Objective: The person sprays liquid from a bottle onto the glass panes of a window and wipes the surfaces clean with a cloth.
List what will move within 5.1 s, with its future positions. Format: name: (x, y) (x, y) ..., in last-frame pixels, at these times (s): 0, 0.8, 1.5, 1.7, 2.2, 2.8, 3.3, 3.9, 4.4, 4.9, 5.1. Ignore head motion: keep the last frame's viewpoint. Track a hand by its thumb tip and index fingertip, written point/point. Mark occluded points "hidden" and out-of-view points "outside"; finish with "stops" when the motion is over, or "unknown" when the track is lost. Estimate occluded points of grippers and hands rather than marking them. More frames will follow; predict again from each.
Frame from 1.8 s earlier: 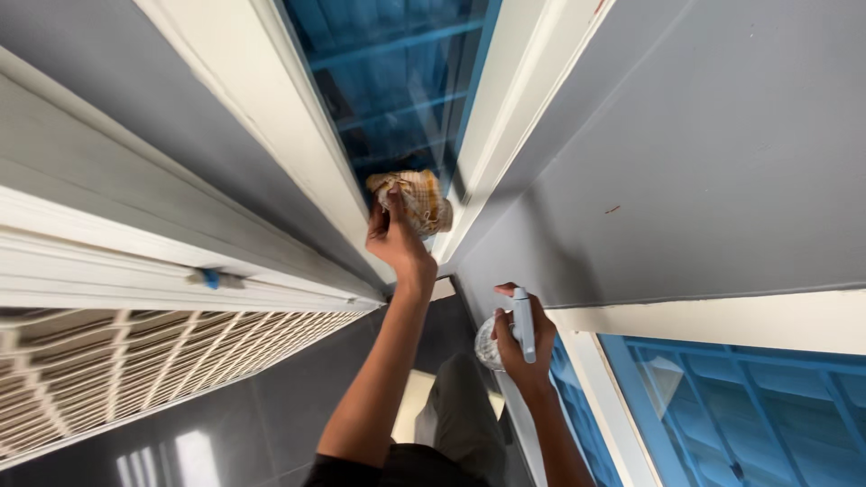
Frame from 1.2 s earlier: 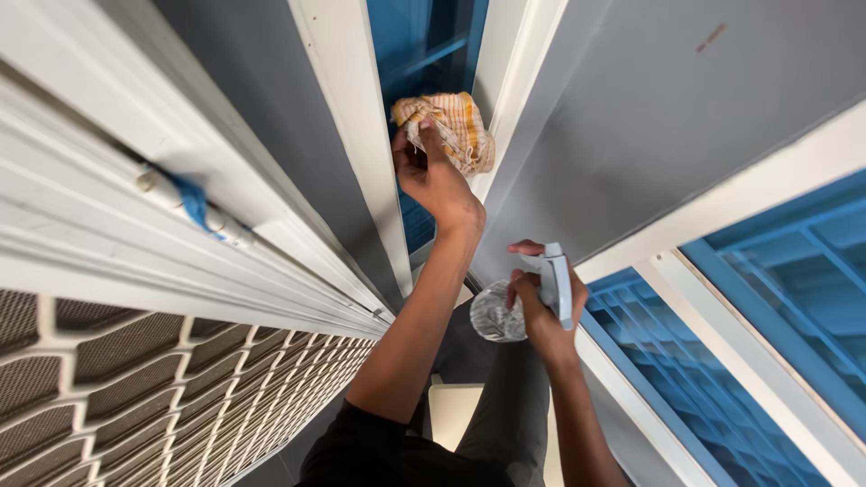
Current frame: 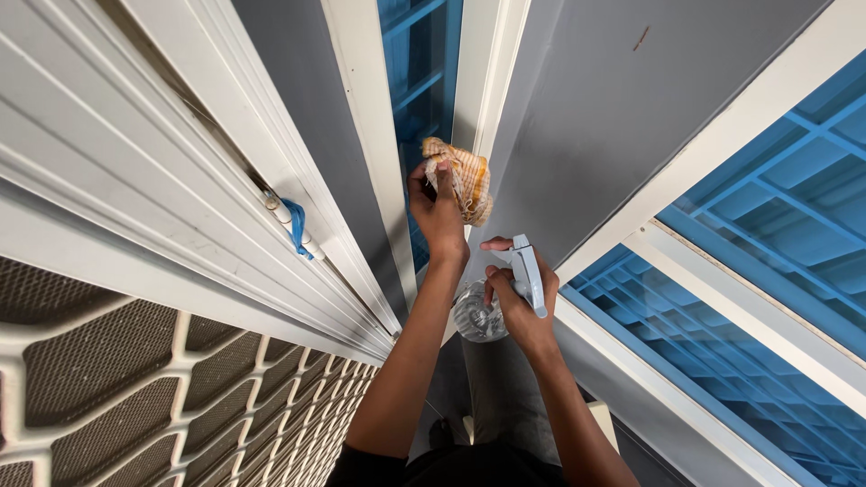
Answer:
orange and white checked cloth: (461, 179) (472, 150) (492, 142) (476, 159) (472, 191) (480, 167) (514, 6) (519, 41) outside outside outside
clear spray bottle with pale blue trigger: (498, 298) (553, 199) (574, 187) (566, 202) (553, 245) (563, 237) (576, 193) (584, 149) (608, 89) (612, 60) (609, 58)
left hand: (443, 165)/(436, 160) (466, 161)/(462, 145) (485, 156)/(487, 137) (472, 169)/(471, 155) (468, 198)/(465, 189) (475, 181)/(479, 164) (499, 33)/outside (493, 71)/(522, 8) outside outside outside
right hand: (495, 273)/(492, 250) (549, 186)/(543, 160) (562, 178)/(553, 156) (554, 189)/(543, 174) (540, 235)/(529, 222) (554, 227)/(544, 209) (565, 178)/(560, 158) (575, 126)/(571, 102) (603, 49)/(594, 20) (611, 6)/outside outside

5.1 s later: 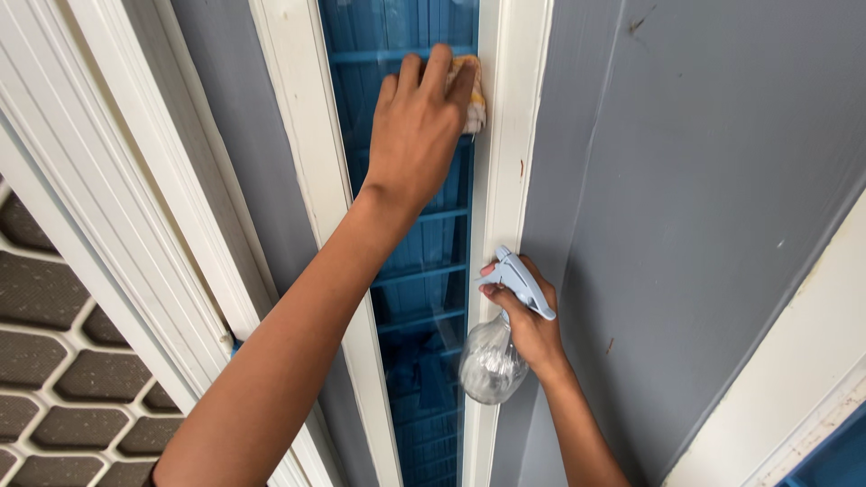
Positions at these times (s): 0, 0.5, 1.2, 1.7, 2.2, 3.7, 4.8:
orange and white checked cloth: (467, 93) (458, 183) outside (468, 145) (453, 247) (446, 255) (444, 258)
clear spray bottle with pale blue trigger: (502, 331) (496, 297) (497, 289) (492, 291) (487, 308) (488, 338) (479, 345)
left hand: (438, 112)/(462, 58) (433, 192)/(462, 153) outside (447, 161)/(474, 110) (440, 259)/(456, 224) (432, 289)/(446, 230) (429, 289)/(441, 233)
right hand: (494, 287)/(486, 270) (492, 252)/(485, 234) (499, 241)/(489, 224) (501, 249)/(492, 225) (489, 264)/(478, 247) (490, 311)/(476, 288) (486, 313)/(475, 293)

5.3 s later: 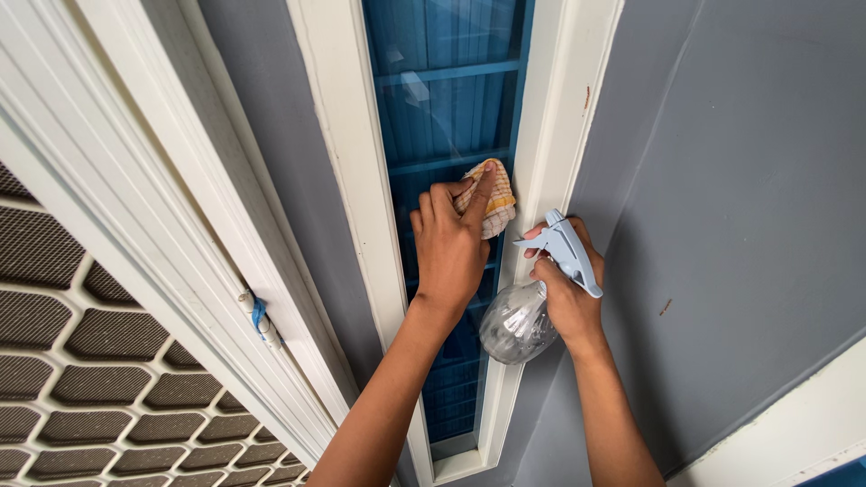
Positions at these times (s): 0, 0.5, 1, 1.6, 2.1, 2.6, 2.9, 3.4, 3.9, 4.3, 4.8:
orange and white checked cloth: (489, 198) (486, 212) (480, 243) (472, 233) (474, 232) (459, 220) (463, 216) (509, 216) (529, 228) (530, 237) (471, 217)
clear spray bottle with pale blue trigger: (532, 295) (529, 295) (525, 301) (499, 318) (493, 292) (481, 274) (475, 281) (468, 301) (480, 329) (485, 327) (473, 342)
left hand: (470, 234)/(487, 168) (467, 249)/(484, 184) (463, 273)/(480, 218) (460, 263)/(457, 227) (471, 313)/(469, 253) (495, 322)/(457, 240) (501, 296)/(448, 237) (484, 299)/(447, 255) (499, 325)/(457, 278) (498, 323)/(463, 270) (486, 340)/(459, 287)
right hand: (542, 261)/(530, 237) (540, 263)/(526, 237) (533, 268)/(521, 247) (504, 300)/(488, 274) (488, 280)/(480, 254) (449, 283)/(472, 226) (460, 321)/(461, 230) (520, 232)/(518, 206) (548, 235)/(545, 209) (536, 228)/(561, 201) (474, 233)/(466, 205)

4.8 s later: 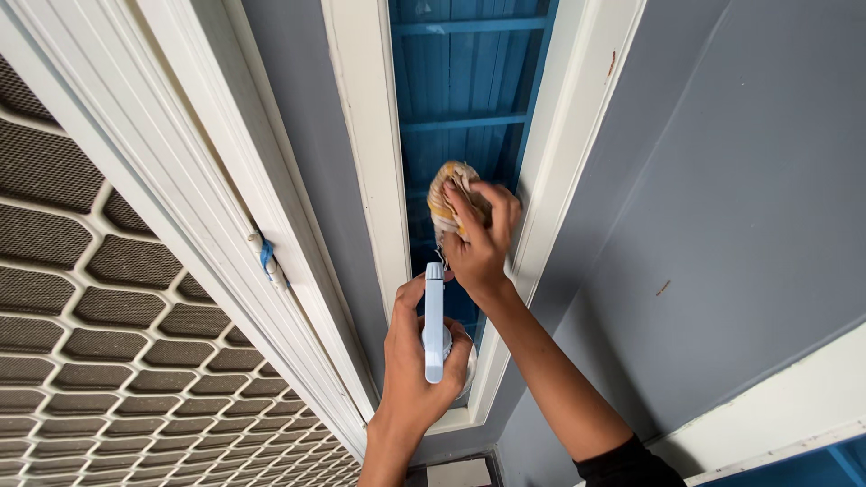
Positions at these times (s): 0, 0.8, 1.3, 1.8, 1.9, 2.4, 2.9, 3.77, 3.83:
orange and white checked cloth: (455, 200) outside outside outside outside outside outside hidden hidden
clear spray bottle with pale blue trigger: (441, 335) (394, 301) (383, 288) (415, 226) (418, 225) (397, 223) (410, 231) (401, 247) (399, 248)
left hand: (456, 334)/(431, 277) (413, 297)/(386, 225) (406, 287)/(372, 202) (443, 210)/(415, 119) (443, 203)/(416, 122) (424, 204)/(384, 113) (435, 212)/(401, 134) (424, 231)/(391, 159) (424, 232)/(392, 159)
right hand: (458, 217)/(450, 187) (424, 24)/outside outside (437, 22)/outside outside (448, 41)/outside outside unknown

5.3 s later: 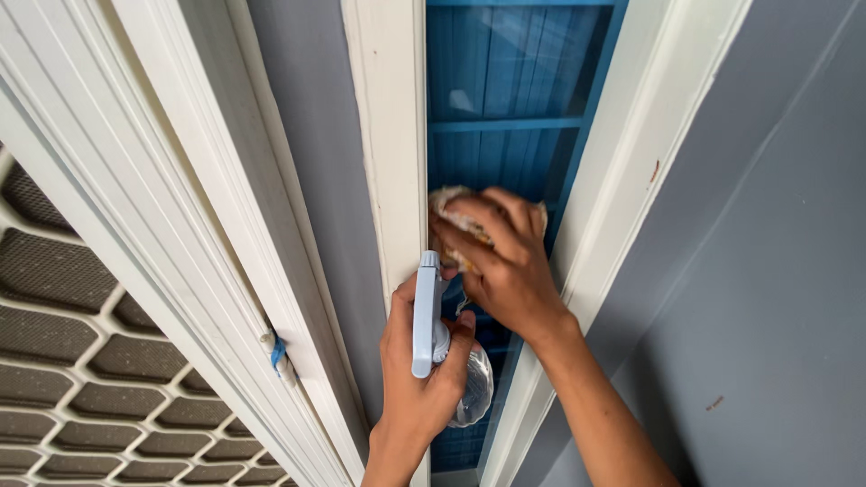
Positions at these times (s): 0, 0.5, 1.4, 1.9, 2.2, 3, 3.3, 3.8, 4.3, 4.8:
orange and white checked cloth: (467, 223) (461, 177) (475, 312) (501, 208) (501, 219) (498, 233) (492, 256) (486, 346) (475, 301) (501, 381)
clear spray bottle with pale blue trigger: (442, 341) (445, 357) (463, 398) (458, 431) (467, 458) (476, 468) (465, 459) (464, 451) (461, 445) (474, 445)
left hand: (469, 317)/(442, 268) (458, 338)/(437, 292) (475, 386)/(461, 344) (471, 409)/(468, 386) (477, 445)/(478, 415) (481, 467)/(492, 430) (472, 449)/(476, 414) (469, 438)/(473, 402) (469, 433)/(470, 397) (479, 432)/(484, 398)
right hand: (458, 252)/(438, 223) (467, 198)/(444, 182) (454, 334)/(457, 325) (518, 210)/(492, 195) (517, 221)/(490, 199) (523, 236)/(503, 215) (503, 274)/(484, 251) (481, 354)/(471, 343) (467, 314)/(463, 300) (505, 399)/(507, 369)

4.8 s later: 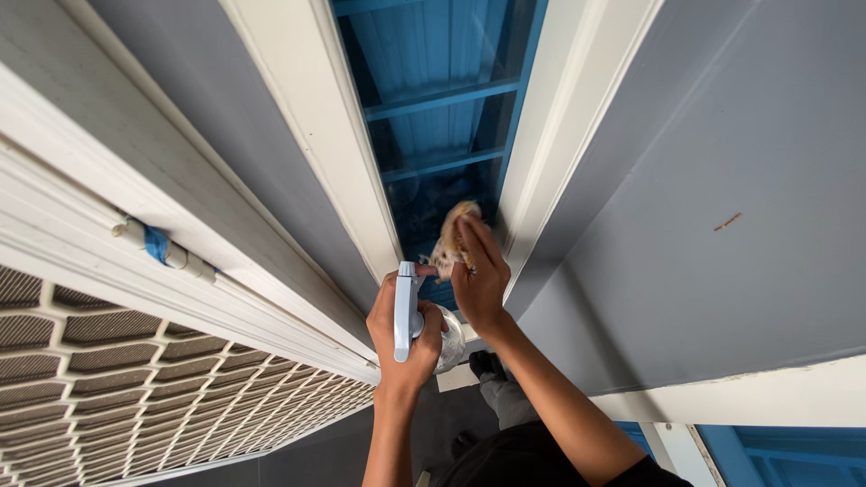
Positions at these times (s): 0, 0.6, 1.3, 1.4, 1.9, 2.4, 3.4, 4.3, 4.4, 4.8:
orange and white checked cloth: (456, 235) (483, 115) (466, 185) (473, 132) (466, 196) (442, 164) (431, 137) (465, 262) (465, 267) (463, 277)
clear spray bottle with pale blue trigger: (419, 322) (409, 325) (414, 330) (415, 329) (407, 329) (403, 328) (410, 339) (438, 355) (439, 359) (429, 357)
left hand: (426, 307)/(429, 271) (420, 310)/(423, 272) (424, 317)/(431, 278) (424, 317)/(430, 277) (417, 315)/(421, 273) (415, 315)/(417, 274) (422, 324)/(422, 281) (446, 346)/(457, 314) (446, 351)/(458, 322) (438, 348)/(445, 322)
right hand: (461, 253)/(462, 222) (469, 155)/(513, 98) (457, 213)/(491, 164) (460, 170)/(499, 106) (458, 212)/(493, 167) (433, 199)/(407, 160) (401, 186)/(381, 128) (452, 285)/(462, 253) (456, 287)/(461, 258) (460, 296)/(456, 269)

